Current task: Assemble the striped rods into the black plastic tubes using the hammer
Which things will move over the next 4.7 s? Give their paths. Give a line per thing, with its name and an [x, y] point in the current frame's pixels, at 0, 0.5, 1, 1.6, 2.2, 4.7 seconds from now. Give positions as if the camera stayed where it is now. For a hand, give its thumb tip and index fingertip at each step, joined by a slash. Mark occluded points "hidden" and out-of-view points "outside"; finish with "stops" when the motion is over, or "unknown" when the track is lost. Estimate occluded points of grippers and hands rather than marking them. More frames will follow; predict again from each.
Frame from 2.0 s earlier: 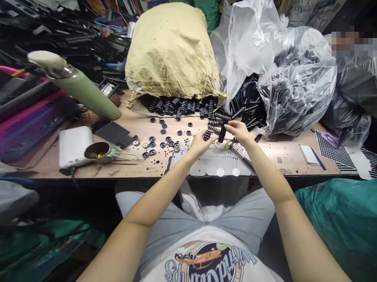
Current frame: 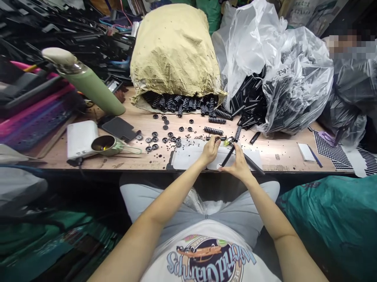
hammer with green-marked head: [247, 158] [247, 158] [247, 158] [244, 150] [222, 161] [245, 159]
striped rod: [214, 144] [214, 157] [216, 157] [217, 153] [210, 157] hidden
black plastic tube: [227, 157] [218, 155] [218, 156] [220, 153] [207, 156] hidden
left hand: [219, 139]/[221, 138] [218, 142]/[219, 146] [220, 150]/[221, 147] [214, 156]/[220, 152] [221, 160]/[224, 151] unknown
right hand: [219, 168]/[233, 142] [210, 173]/[218, 139] [211, 169]/[217, 143] [248, 163]/[248, 165] [229, 171]/[231, 174] unknown

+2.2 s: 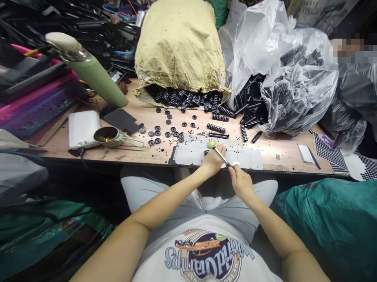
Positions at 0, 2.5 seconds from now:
hammer with green-marked head: [223, 158] [245, 157]

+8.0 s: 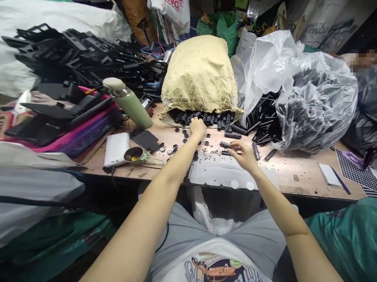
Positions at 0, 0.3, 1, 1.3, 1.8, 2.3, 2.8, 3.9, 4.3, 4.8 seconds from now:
striped rod: hidden [197, 121] [213, 161] [211, 162] [212, 168] [195, 164] [196, 162] [202, 161] [203, 159] [215, 160]
left hand: [202, 124]/[201, 123] [204, 124]/[202, 124] [219, 162]/[219, 156] [215, 160]/[217, 157] [217, 167]/[219, 161] [200, 160]/[201, 159] [201, 159]/[202, 153] [206, 159]/[207, 154] [207, 159]/[207, 153] [218, 161]/[218, 152]
right hand: [228, 150]/[229, 147] [220, 158]/[220, 155] [208, 143]/[207, 143] [220, 155]/[220, 151] [220, 161]/[218, 158] [209, 137]/[206, 135] [202, 158]/[200, 155] [200, 144]/[197, 141] [209, 154]/[205, 150] [229, 158]/[224, 153]

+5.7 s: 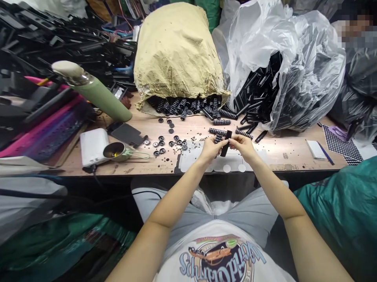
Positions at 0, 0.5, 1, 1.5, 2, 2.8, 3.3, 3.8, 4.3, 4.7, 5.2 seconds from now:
hammer with green-marked head: [253, 155] [253, 155] [253, 155] [249, 152] [235, 162] [256, 163] stops
striped rod: [218, 139] [218, 156] [221, 159] [219, 154] [212, 160] hidden hidden hidden hidden hidden hidden
black plastic tube: [226, 143] [222, 155] [223, 157] [221, 153] [211, 159] hidden hidden hidden hidden hidden hidden
striped rod: [217, 132] [217, 132] [217, 132] [217, 132] [217, 132] [222, 129] [204, 140] [211, 147] [207, 153] [214, 145] [216, 158]
black plastic tube: [221, 140] [221, 140] [221, 140] [221, 140] [221, 140] [221, 140] [216, 139] [220, 144] [225, 159] [227, 158] [221, 157]
left hand: [228, 139]/[224, 141] [221, 140]/[223, 141] [226, 148]/[228, 148] [217, 158]/[224, 154] [230, 167]/[227, 152] [225, 131]/[229, 127] [208, 139]/[207, 135] [215, 144]/[214, 145] [208, 154]/[208, 150] [212, 136]/[216, 134] [220, 142]/[222, 146]
right hand: [230, 140]/[230, 135] [219, 172]/[224, 139] [218, 170]/[223, 144] [254, 160]/[254, 162] [237, 171]/[235, 172] [241, 149]/[240, 148] [223, 139]/[221, 138] [217, 136]/[215, 143] [217, 167]/[226, 147] [219, 168]/[228, 143] [215, 174]/[219, 140]

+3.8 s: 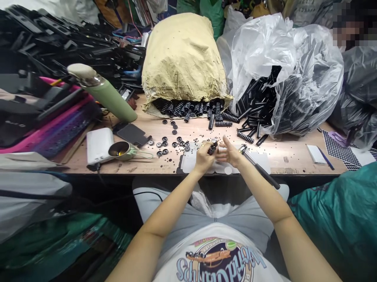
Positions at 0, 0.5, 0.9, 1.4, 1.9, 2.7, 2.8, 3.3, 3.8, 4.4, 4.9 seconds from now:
hammer with green-marked head: [259, 167] [259, 167] [259, 167] [259, 167] [259, 167] [249, 156] [241, 159] [242, 152] [246, 161] stops
striped rod: [213, 148] [209, 154] [216, 146] [219, 160] [224, 157] [221, 157] [220, 158] [225, 186] hidden hidden hidden
black plastic tube: [222, 146] [226, 160] [229, 160] [224, 158] [227, 157] [222, 156] [221, 157] [226, 188] hidden hidden hidden
striped rod: [223, 123] [223, 123] [223, 123] [223, 123] [223, 123] [223, 123] [223, 123] [223, 123] [223, 123] [225, 130] [219, 159]
black plastic tube: [211, 121] [211, 121] [211, 121] [211, 121] [211, 121] [211, 121] [211, 121] [211, 121] [238, 144] [241, 150] [223, 157]
left hand: [217, 146]/[215, 147] [210, 156]/[210, 151] [215, 137]/[218, 136] [222, 143]/[224, 147] [227, 157]/[227, 148] [232, 167]/[231, 154] [233, 169]/[232, 155] [228, 145]/[226, 146] [235, 146]/[235, 149] [231, 128]/[232, 128] [221, 140]/[224, 147]
right hand: [219, 138]/[216, 145] [218, 168]/[228, 149] [220, 169]/[230, 145] [216, 175]/[221, 141] [220, 166]/[225, 145] [247, 164]/[246, 166] [239, 164]/[238, 165] [244, 156]/[246, 158] [229, 155]/[240, 132] [230, 164]/[245, 136] [216, 177]/[223, 142]

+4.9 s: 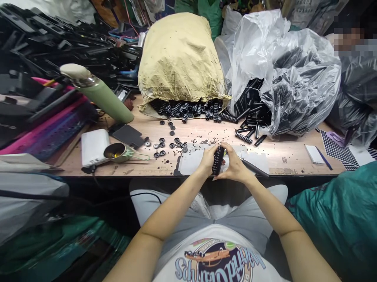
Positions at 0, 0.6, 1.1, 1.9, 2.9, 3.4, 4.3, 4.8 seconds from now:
hammer with green-marked head: [247, 164] [247, 164] [247, 164] [241, 162] [230, 159] [240, 158] [248, 164] [248, 164]
striped rod: [217, 161] [209, 164] [210, 164] [215, 157] [219, 158] hidden hidden hidden
black plastic tube: [221, 159] [211, 165] [212, 163] [217, 156] [220, 157] hidden hidden hidden
striped rod: hidden hidden hidden hidden hidden [178, 114] [217, 148] [214, 147]
black plastic tube: [260, 140] [260, 140] [260, 140] [260, 140] [260, 140] [260, 140] [256, 138] [224, 151]
left hand: [220, 141]/[222, 149] [212, 149]/[215, 155] [213, 150]/[215, 157] [214, 161]/[220, 152] [226, 164]/[228, 160] [195, 112]/[193, 114] [225, 147]/[221, 150] [227, 149]/[221, 150]
right hand: [214, 179]/[221, 143] [206, 182]/[212, 150] [204, 180]/[212, 149] [234, 163]/[238, 153] [236, 163]/[238, 168] [245, 152]/[247, 151] [255, 147]/[252, 143] [223, 168]/[226, 154]

